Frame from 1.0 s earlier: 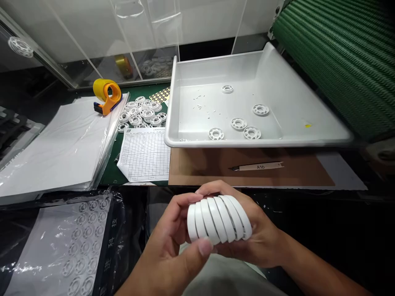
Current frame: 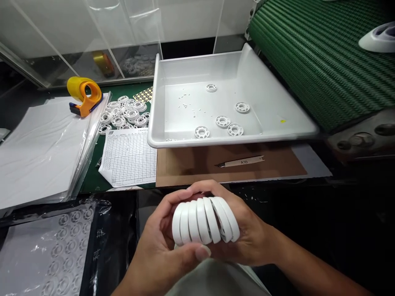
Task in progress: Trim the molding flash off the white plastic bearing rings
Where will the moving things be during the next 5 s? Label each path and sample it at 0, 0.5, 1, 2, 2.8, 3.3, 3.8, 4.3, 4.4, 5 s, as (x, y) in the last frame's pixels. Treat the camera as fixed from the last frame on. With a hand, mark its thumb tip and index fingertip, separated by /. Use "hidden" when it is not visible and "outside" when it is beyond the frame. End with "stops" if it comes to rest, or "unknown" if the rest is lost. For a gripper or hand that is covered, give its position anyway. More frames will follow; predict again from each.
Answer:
stack of white bearing rings: (205, 221) (199, 227) (199, 229) (197, 231) (179, 227) (170, 220) (173, 222) (174, 217) (174, 216) (179, 214)
pair of white bearing rings: hidden hidden hidden hidden hidden hidden hidden hidden (198, 177) (192, 206)
left hand: (214, 242)/(193, 198) (209, 260)/(188, 212) (216, 256)/(194, 206) (197, 243)/(191, 202) (193, 244)/(180, 205) (166, 226)/(170, 199) (165, 227)/(172, 199) (172, 209)/(178, 196) (170, 209)/(177, 195) (173, 207)/(182, 196)
right hand: (200, 260)/(188, 198) (198, 280)/(186, 201) (200, 250)/(185, 205) (196, 240)/(183, 201) (178, 245)/(168, 209) (210, 230)/(197, 210) (215, 241)/(201, 224) (219, 202)/(206, 197) (226, 185)/(210, 190) (191, 231)/(194, 231)

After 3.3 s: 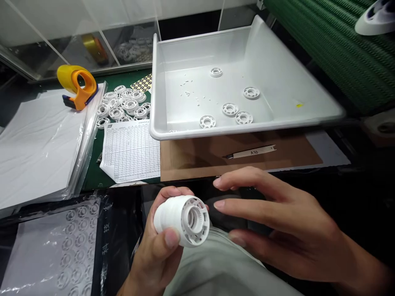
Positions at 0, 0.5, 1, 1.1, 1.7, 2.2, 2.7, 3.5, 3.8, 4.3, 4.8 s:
stack of white bearing rings: (181, 220) (185, 223) (185, 216) (185, 216) (190, 212) (187, 213) (179, 215) (161, 211) (157, 213) (152, 214) (155, 218)
slim metal utility knife: (251, 152) (251, 152) (251, 152) (251, 152) (251, 152) (251, 152) (251, 152) (251, 152) (251, 152) (251, 152) (240, 155)
pair of white bearing rings: hidden hidden hidden hidden (213, 210) hidden (222, 173) (189, 160) (186, 160) (184, 162) (188, 162)
left hand: (178, 229)/(178, 196) (177, 231)/(182, 197) (183, 209)/(188, 193) (182, 209)/(187, 192) (185, 207)/(191, 192) (171, 201)/(191, 192) (167, 205)/(182, 190) (156, 198)/(166, 190) (147, 199)/(162, 191) (142, 200)/(157, 192) (141, 208)/(158, 190)
right hand: (229, 231)/(213, 209) (236, 244)/(217, 224) (240, 200)/(222, 194) (248, 180)/(224, 185) (204, 231)/(208, 231) (229, 204)/(218, 198) (197, 184)/(201, 183) (194, 169)/(199, 166) (186, 167)/(198, 166) (190, 169)/(193, 162) (245, 158)/(234, 153)

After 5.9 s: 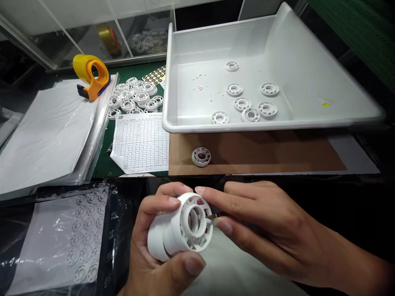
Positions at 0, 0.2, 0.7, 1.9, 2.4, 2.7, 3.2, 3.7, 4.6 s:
stack of white bearing rings: (180, 228) (179, 229) (177, 225) (178, 232) (177, 231) (177, 220) (177, 217) (179, 218) (180, 214)
slim metal utility knife: (217, 215) (215, 216) hidden hidden hidden hidden (244, 217) (249, 217) (257, 205)
pair of white bearing rings: hidden hidden hidden hidden hidden hidden (216, 199) (219, 199) (228, 185)
left hand: (205, 263)/(178, 210) (202, 259)/(176, 206) (189, 258)/(174, 204) (206, 255)/(188, 215) (209, 252)/(187, 216) (195, 251)/(180, 199) (157, 233)/(182, 186) (157, 235)/(182, 188) (172, 202)/(189, 179)
right hand: (221, 219)/(195, 198) (217, 217)/(192, 196) (228, 241)/(197, 203) (210, 221)/(187, 192) (206, 220)/(184, 188) (216, 244)/(189, 204) (215, 228)/(210, 216) (217, 230)/(212, 217) (213, 211)/(217, 212)

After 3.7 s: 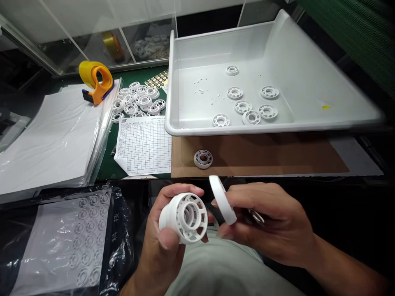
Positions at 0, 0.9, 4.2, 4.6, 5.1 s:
stack of white bearing rings: (183, 219) (185, 215) hidden (160, 237) (158, 231)
slim metal utility knife: (252, 216) (260, 205) (227, 215) (200, 227) (195, 223)
pair of white bearing rings: (222, 200) (231, 186) (204, 152) stops
left hand: (164, 235)/(186, 190) (177, 203)/(192, 181) unknown
right hand: (221, 230)/(216, 218) (216, 213)/(220, 213) (232, 218)/(204, 202) (196, 230)/(177, 204) (195, 223)/(177, 199)

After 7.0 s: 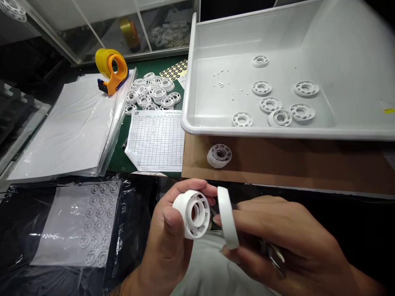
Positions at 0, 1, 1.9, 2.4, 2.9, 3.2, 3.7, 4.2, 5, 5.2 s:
stack of white bearing rings: (191, 215) (183, 218) (161, 200) (168, 221) (165, 238) (169, 234) (167, 229) (172, 229) (195, 231) (197, 232)
slim metal utility knife: (272, 254) (273, 245) (239, 163) (201, 219) (203, 231) (202, 224) (219, 235) (243, 219) (207, 232) (213, 230)
pair of white bearing rings: (227, 217) (238, 212) (223, 151) (222, 148) stops
left hand: (169, 205)/(204, 186) (139, 228)/(202, 185) (149, 184)/(167, 173) (156, 242)/(172, 192) (152, 277)/(171, 205) (156, 270)/(172, 204) (143, 253)/(173, 195) (146, 243)/(177, 193) (175, 233)/(206, 191) (177, 238)/(209, 191)
right hand: (222, 247)/(217, 239) (229, 244)/(226, 241) (230, 167)/(227, 157) (203, 219)/(188, 221) (202, 231)/(183, 211) (206, 224)/(189, 208) (209, 247)/(185, 235) (212, 209)/(213, 225) (210, 236)/(185, 201) (210, 230)/(188, 206)

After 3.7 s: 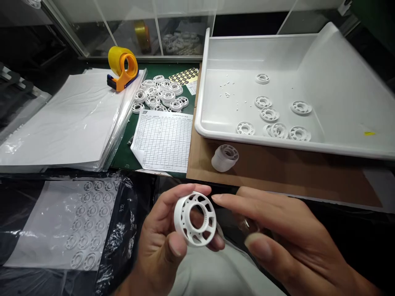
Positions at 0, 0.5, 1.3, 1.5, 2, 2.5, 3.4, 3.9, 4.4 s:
stack of white bearing rings: (195, 219) (199, 219) (213, 225) (215, 226) (215, 229) (216, 228) (217, 216) (227, 218) (232, 210)
slim metal utility knife: (246, 224) (259, 215) (227, 225) (230, 224) (228, 228) (229, 226) (244, 232) (301, 235) (307, 195)
left hand: (179, 238)/(194, 190) (180, 230)/(198, 188) (197, 225)/(220, 189) (199, 230)/(221, 190) (202, 232)/(228, 195) (204, 231)/(233, 203) (203, 215)/(221, 187) (206, 212)/(231, 188) (211, 204)/(221, 175)
right hand: (240, 234)/(210, 226) (229, 206)/(229, 221) (231, 228)/(203, 197) (227, 224)/(205, 202) (231, 228)/(205, 204) (228, 228)/(203, 205) (242, 236)/(209, 204) (254, 219)/(252, 221) (267, 186)/(264, 187)

